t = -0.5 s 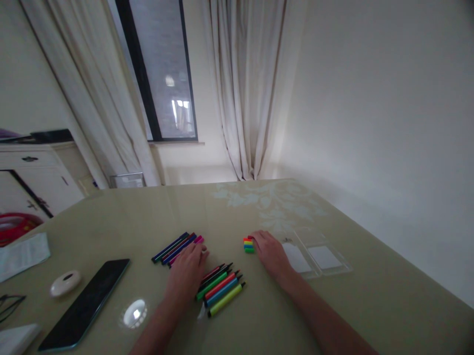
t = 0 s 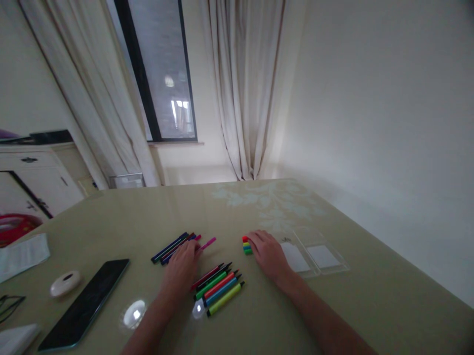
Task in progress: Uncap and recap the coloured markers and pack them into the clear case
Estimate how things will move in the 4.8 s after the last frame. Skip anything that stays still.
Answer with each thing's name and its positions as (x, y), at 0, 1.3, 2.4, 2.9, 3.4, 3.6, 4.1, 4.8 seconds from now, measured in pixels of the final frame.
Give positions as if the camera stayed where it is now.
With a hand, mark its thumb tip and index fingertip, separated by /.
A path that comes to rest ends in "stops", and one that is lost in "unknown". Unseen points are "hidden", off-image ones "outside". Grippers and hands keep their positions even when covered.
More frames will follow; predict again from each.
pink marker: (201, 248) (207, 271) hidden hidden (204, 274) stops
magenta-purple marker: (196, 239) (196, 239) (227, 260) (198, 249) (201, 271) stops
dark blue marker: (182, 250) (182, 250) (182, 250) (182, 250) (191, 246) (191, 247) (193, 249) (225, 265)
pink marker cap: (212, 241) (252, 256) hidden (251, 257) stops
magenta-purple marker cap: hidden hidden (236, 259) (248, 249) (253, 245) (250, 246) stops
dark blue marker cap: hidden hidden (200, 239) (200, 239) (200, 239) (200, 241) (201, 244) (235, 264)
left hand: (200, 250)/(201, 253) (200, 249)/(198, 254) (225, 262)/(227, 264) (213, 255)/(204, 245) (189, 250)/(188, 245) (188, 252)/(187, 247) (186, 252)/(186, 251) (226, 266)/(216, 270)
right hand: (249, 243)/(244, 239) (251, 254)/(249, 257) (237, 262)/(232, 258) (246, 250)/(241, 244) (252, 247)/(247, 245) (251, 247)/(244, 245) (250, 248)/(244, 250) (237, 264)/(231, 259)

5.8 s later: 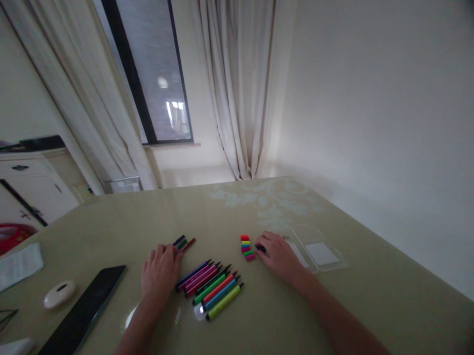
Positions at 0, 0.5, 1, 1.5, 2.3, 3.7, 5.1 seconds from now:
yellow-green marker: (224, 302) (224, 302) (224, 302) (224, 302) (224, 302) (224, 302) (215, 271)
light blue marker: (222, 294) (222, 294) (222, 294) (222, 294) (222, 294) (222, 294) (213, 268)
orange marker: (219, 288) (219, 288) (219, 288) (219, 288) (219, 288) (219, 288) (211, 266)
bright green marker: (211, 288) (211, 288) (211, 288) (211, 288) (211, 288) (211, 288) (206, 265)
black marker: (213, 279) (213, 279) (213, 279) (213, 279) (213, 279) (213, 279) (209, 257)
brown marker: (184, 248) (227, 263) (196, 253) (194, 263) (194, 263) (194, 263) hidden
dark green marker: (181, 245) (181, 245) (181, 245) (180, 250) (208, 263) (194, 259) hidden
dark violet marker: (178, 241) (178, 241) (178, 241) (178, 241) (178, 241) (188, 240) (178, 254)
brown marker cap: (193, 241) (236, 262) (263, 234) (259, 241) hidden (260, 242) hidden
dark green marker cap: hidden (184, 243) (184, 243) (186, 244) (239, 255) (260, 246) hidden
dark violet marker cap: (182, 237) (182, 237) (182, 237) (182, 237) (182, 237) (265, 233) (259, 240)
left hand: (178, 251)/(177, 253) (227, 268)/(227, 267) (206, 254)/(195, 262) (175, 253)/(173, 253) (217, 261)/(206, 268) (188, 247)/(190, 246) (223, 268)/(202, 244)
right hand: (257, 250)/(255, 249) (235, 266)/(232, 262) (262, 235)/(257, 236) (262, 240)/(256, 242) (244, 256)/(240, 254) (261, 236)/(256, 236) (260, 241)/(257, 243)

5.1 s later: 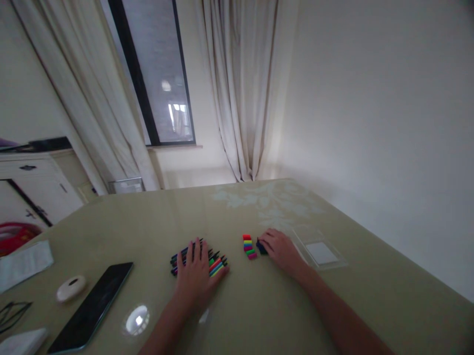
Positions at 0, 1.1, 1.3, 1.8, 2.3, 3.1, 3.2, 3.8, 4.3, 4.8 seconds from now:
yellow-green marker: (218, 269) (213, 256) (211, 255) (208, 252) (209, 253) (206, 257) (206, 257) (205, 258) (207, 257) (211, 256)
light blue marker: (216, 266) (212, 253) (210, 251) (207, 249) (207, 250) (206, 252) (206, 252) (205, 252) hidden hidden
orange marker: (216, 263) (211, 251) (209, 249) (206, 247) (206, 248) (208, 247) (207, 248) (206, 249) hidden hidden
bright green marker: (212, 260) (208, 249) (206, 247) (204, 246) (205, 246) hidden hidden hidden hidden hidden
dark violet marker: (184, 251) (181, 244) (180, 242) (183, 242) (183, 241) (187, 239) stops
orange marker cap: (247, 239) (234, 232) stops
left hand: (226, 267)/(205, 244) (219, 252)/(197, 234) (219, 251)/(197, 233) (213, 247)/(190, 232) (215, 249)/(193, 229) (207, 237)/(190, 225) unknown
right hand: (262, 241)/(259, 243) (231, 239)/(234, 224) (230, 239)/(234, 222) (235, 232)/(235, 218) (234, 232)/(235, 219) (234, 232)/(235, 220) (234, 231)/(235, 220) (236, 228)/(236, 222) (243, 226)/(244, 235) (242, 224)/(245, 230)

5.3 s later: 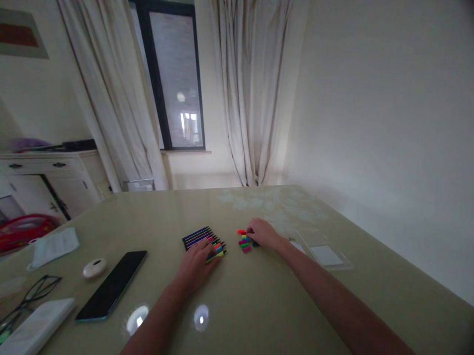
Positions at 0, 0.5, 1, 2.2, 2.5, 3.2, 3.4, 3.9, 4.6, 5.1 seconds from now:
yellow-green marker: (216, 255) (221, 251) (225, 256) (233, 263) (232, 275) (229, 280) stops
bright green marker: hidden hidden hidden (207, 250) (207, 250) (208, 249) (208, 250) (224, 250) (234, 259) (226, 262)
yellow-green marker cap: (245, 236) (247, 246) (247, 245) (244, 257) (245, 267) stops
bright green marker cap: (245, 247) (245, 247) (245, 247) (245, 247) (245, 247) (246, 248) (248, 249) (249, 245) (245, 257) (238, 256)
left hand: (219, 256)/(215, 256) (223, 253)/(222, 251) (227, 259)/(230, 255) (232, 266)/(235, 265) (233, 275)/(234, 277) (202, 248)/(203, 253) (200, 252)/(201, 257) (215, 254)/(219, 251) (229, 260)/(232, 262) (227, 266)/(228, 266)
right hand: (249, 235)/(248, 237) (247, 246)/(245, 246) (250, 248)/(248, 247) (246, 258)/(243, 256) (257, 241)/(252, 242) (250, 251)/(246, 250) (251, 251)/(246, 249) (250, 247)/(245, 246) (245, 258)/(239, 257) (251, 245)/(245, 242)

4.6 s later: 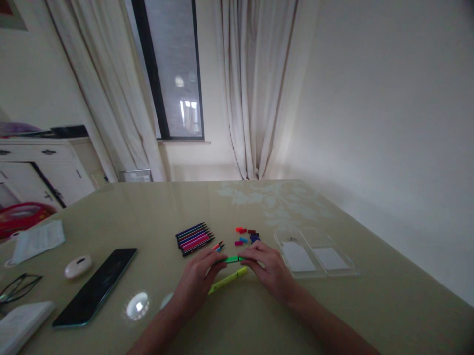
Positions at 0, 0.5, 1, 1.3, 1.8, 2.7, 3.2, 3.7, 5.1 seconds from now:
orange marker: (217, 247) (217, 247) (211, 252) (206, 253) (223, 245) (236, 252) (235, 259) (222, 258) (223, 269)
bright green marker: (230, 260) (222, 262) (223, 277) stops
orange marker cap: (238, 230) (238, 230) (238, 230) (245, 235) (257, 245) (248, 258) (247, 261) (235, 255) (239, 262)
light blue marker cap: (244, 240) (244, 240) (244, 240) (244, 240) (244, 240) (244, 240) (244, 240) (244, 240) (243, 254)
left hand: (225, 261)/(228, 261) (223, 266)/(224, 265) (210, 253)/(212, 258) (205, 252)/(208, 254) (216, 253)/(220, 249) (225, 266)/(230, 260) (228, 271)/(233, 268) (220, 264)/(220, 266) (219, 259)/(222, 258)
right hand: (242, 260)/(236, 258) (249, 245)/(242, 241) (252, 238)/(248, 238) (236, 226)/(235, 231) (255, 245)/(252, 242) (245, 262)/(241, 256) (244, 264)/(240, 259) (249, 247)/(243, 239) (244, 257)/(241, 253)

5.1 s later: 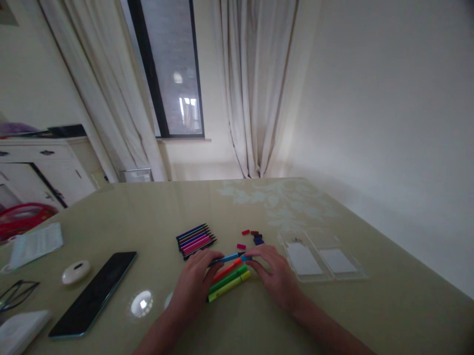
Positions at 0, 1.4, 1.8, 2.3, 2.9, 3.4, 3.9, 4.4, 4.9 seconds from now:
light blue marker: (225, 259) (228, 267) (224, 271) stops
magenta-purple marker: (196, 241) (196, 241) (196, 241) (196, 241) (197, 241) (196, 243) (208, 244) (224, 255) (225, 256)
magenta-purple marker cap: (241, 247) (241, 247) (244, 245) (248, 244) (252, 248) (251, 249) (252, 248) (249, 253) (251, 252)
left hand: (221, 261)/(224, 260) (225, 271)/(225, 272) (197, 249)/(201, 247) (189, 245)/(191, 246) (185, 246)/(188, 249) (181, 246)/(185, 249) (198, 246)/(201, 244) (215, 255)/(217, 256) (217, 257)/(218, 257)
right hand: (248, 259)/(244, 255) (242, 261)/(240, 246) (240, 264)/(239, 250) (243, 261)/(242, 251) (254, 250)/(247, 248) (253, 251)/(246, 249) (254, 250)/(249, 248) (251, 255)/(246, 253) (252, 256)/(247, 251)

